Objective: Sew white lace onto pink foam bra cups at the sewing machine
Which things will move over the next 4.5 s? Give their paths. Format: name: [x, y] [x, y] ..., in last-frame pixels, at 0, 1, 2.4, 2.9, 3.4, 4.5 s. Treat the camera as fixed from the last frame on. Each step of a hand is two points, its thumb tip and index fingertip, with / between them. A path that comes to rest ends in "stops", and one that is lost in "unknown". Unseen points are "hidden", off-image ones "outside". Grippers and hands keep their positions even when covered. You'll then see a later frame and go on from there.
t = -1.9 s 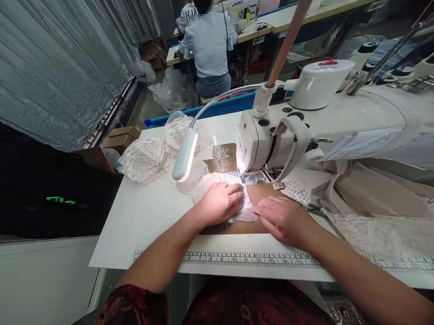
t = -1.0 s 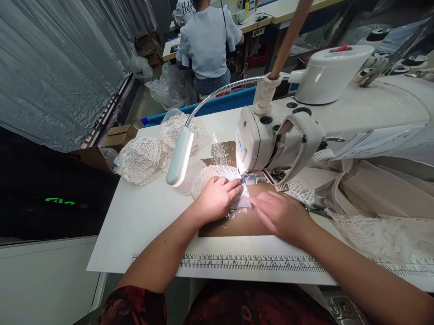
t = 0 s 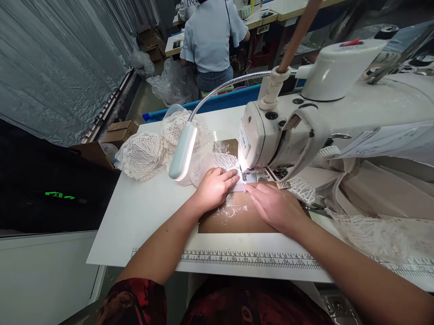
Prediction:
pink foam bra cup with white lace: [218, 172] [213, 170] [233, 236] [229, 234] [231, 233] [232, 242]
black metal thread snips: [319, 211] [299, 201] [255, 202] [261, 192] [249, 207] [247, 212]
left hand: [230, 185]/[239, 177] [222, 180]/[226, 173] [239, 213]/[234, 212] [236, 209]/[236, 208] [237, 209]/[237, 208] [238, 216]/[237, 218]
right hand: [255, 195]/[245, 186] [312, 210]/[290, 201] [244, 201]/[253, 208] [262, 192]/[255, 196] [247, 210]/[243, 207] [241, 214]/[238, 210]

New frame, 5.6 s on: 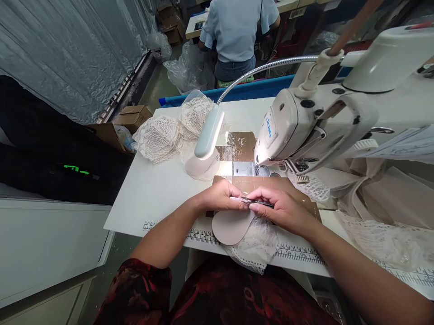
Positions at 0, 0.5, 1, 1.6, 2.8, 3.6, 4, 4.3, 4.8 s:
pink foam bra cup with white lace: [243, 231] [244, 232] [249, 231] [250, 227] [247, 222] [275, 232] [274, 229] [275, 231] [276, 227]
pink foam bra cup with white lace: [201, 163] [201, 163] [201, 163] [201, 163] [201, 163] [221, 208] [224, 216] [227, 215] [230, 218]
black metal thread snips: [258, 202] [256, 200] [260, 199] [264, 197] [271, 189] [257, 193] [255, 191] [259, 193] [256, 188]
left hand: [252, 207]/[239, 211] [250, 210]/[250, 209] [240, 203]/[246, 190] [256, 206]/[253, 197] [245, 186]/[237, 191] [232, 179]/[228, 183] [240, 201]/[239, 180] [242, 198]/[238, 189] [246, 197]/[245, 197]
right hand: [250, 204]/[246, 202] [249, 204]/[243, 192] [248, 201]/[255, 206] [252, 199]/[250, 201] [262, 193]/[259, 185] [246, 201]/[241, 187] [243, 195]/[251, 202] [247, 196]/[250, 202] [255, 190]/[245, 187]

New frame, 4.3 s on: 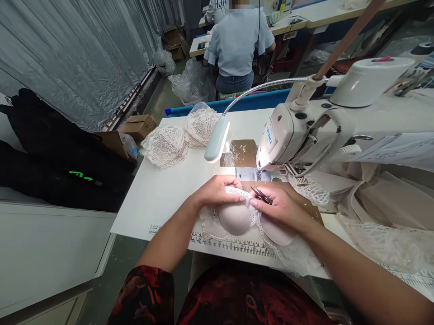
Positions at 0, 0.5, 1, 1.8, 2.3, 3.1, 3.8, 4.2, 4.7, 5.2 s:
pink foam bra cup with white lace: [279, 232] [280, 228] [280, 229] [282, 231] [282, 229] [282, 229] [291, 232] [286, 233] stops
pink foam bra cup with white lace: [234, 215] [237, 217] [239, 216] [241, 219] [240, 215] [242, 214] [247, 212] [238, 213] stops
left hand: [246, 201]/[243, 192] [251, 199]/[249, 200] [254, 199]/[248, 199] [248, 202]/[248, 199] [254, 199]/[250, 199] [254, 199]/[249, 200] [239, 203]/[237, 200] [244, 197]/[240, 196] [249, 195]/[247, 197] [251, 198]/[248, 199]
right hand: [251, 199]/[254, 205] [259, 192]/[249, 191] [254, 196]/[249, 197] [252, 198]/[248, 197] [256, 194]/[248, 188] [255, 197]/[251, 197] [253, 197]/[256, 204] [250, 193]/[251, 198] [258, 189]/[249, 185] [251, 197]/[247, 195]

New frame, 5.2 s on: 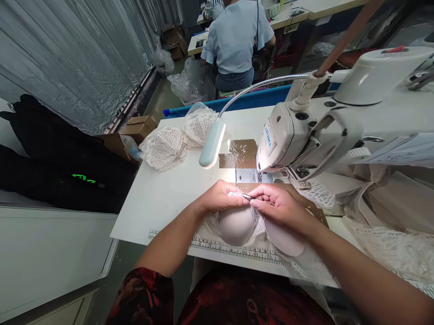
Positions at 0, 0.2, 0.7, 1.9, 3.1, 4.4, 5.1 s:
pink foam bra cup with white lace: [285, 238] [285, 239] [284, 240] [285, 239] [292, 236] [291, 242] [298, 231]
pink foam bra cup with white lace: [237, 223] [237, 224] [235, 229] [240, 224] [256, 215] [240, 179] [241, 178]
black metal thread snips: [256, 200] [257, 199] [250, 200] [260, 198] [274, 195] [268, 200] [324, 221]
left hand: [251, 202]/[248, 203] [252, 203]/[246, 206] [255, 211]/[245, 211] [248, 204]/[245, 205] [259, 203]/[258, 192] [256, 193]/[262, 183] [248, 187]/[251, 173]
right hand: [251, 201]/[247, 199] [252, 200]/[250, 201] [248, 202]/[247, 204] [254, 200]/[250, 197] [274, 198]/[259, 190] [276, 200]/[260, 189] [307, 223]/[304, 212]

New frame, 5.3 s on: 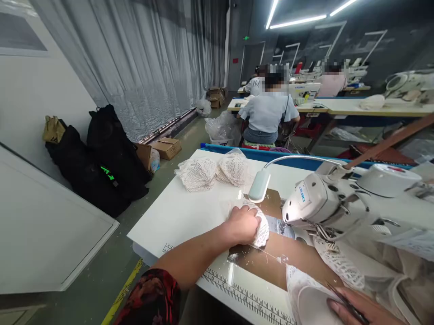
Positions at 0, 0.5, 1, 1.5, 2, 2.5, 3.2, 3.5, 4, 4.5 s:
pink foam bra cup with white lace: [290, 281] [233, 224] [235, 166] stops
pink foam bra cup with white lace: [252, 224] [199, 218] [196, 170] stops
black metal thread snips: [322, 276] [246, 218] [243, 198] [380, 298] outside outside outside [355, 309] [277, 265] [258, 259]
white lace and mesh piece: hidden hidden hidden hidden outside [393, 320] [210, 265] [185, 255] [175, 257] [174, 277]
white lace and mesh piece: hidden hidden hidden hidden hidden [410, 291] [261, 306] [268, 311] [257, 291] [231, 255]
left hand: [258, 231]/[258, 225] [200, 207]/[199, 207] [208, 181]/[206, 163] [240, 229]/[243, 221] outside/[396, 303] [364, 310]/[370, 317] [209, 257]/[216, 255] [225, 265]/[218, 262] [211, 270]/[209, 272] [210, 258]/[200, 256]

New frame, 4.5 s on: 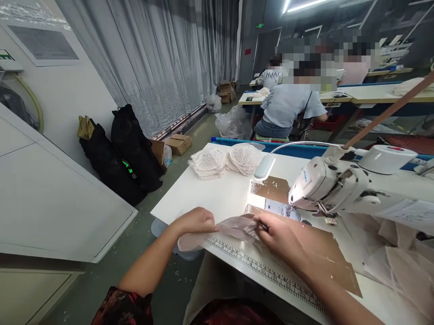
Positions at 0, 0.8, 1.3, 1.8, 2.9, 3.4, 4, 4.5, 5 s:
black metal thread snips: [261, 226] [240, 231] [290, 243] [361, 273] stops
white lace and mesh piece: [191, 239] [217, 255] [195, 228] [195, 205] stops
white lace and mesh piece: [239, 228] [237, 206] [237, 206] [244, 207] hidden [266, 275] [289, 296] [279, 276] [294, 280]
left hand: [220, 230]/[212, 229] [234, 241]/[236, 235] [208, 206]/[214, 197] [244, 226]/[242, 227] [247, 269]/[251, 230] [256, 263]/[253, 262] [276, 302]/[280, 254] [253, 244]/[254, 258] [245, 255]/[248, 262]
right hand: [255, 225]/[250, 227] [236, 232]/[231, 238] [284, 244]/[279, 235] [265, 255]/[253, 232] unknown

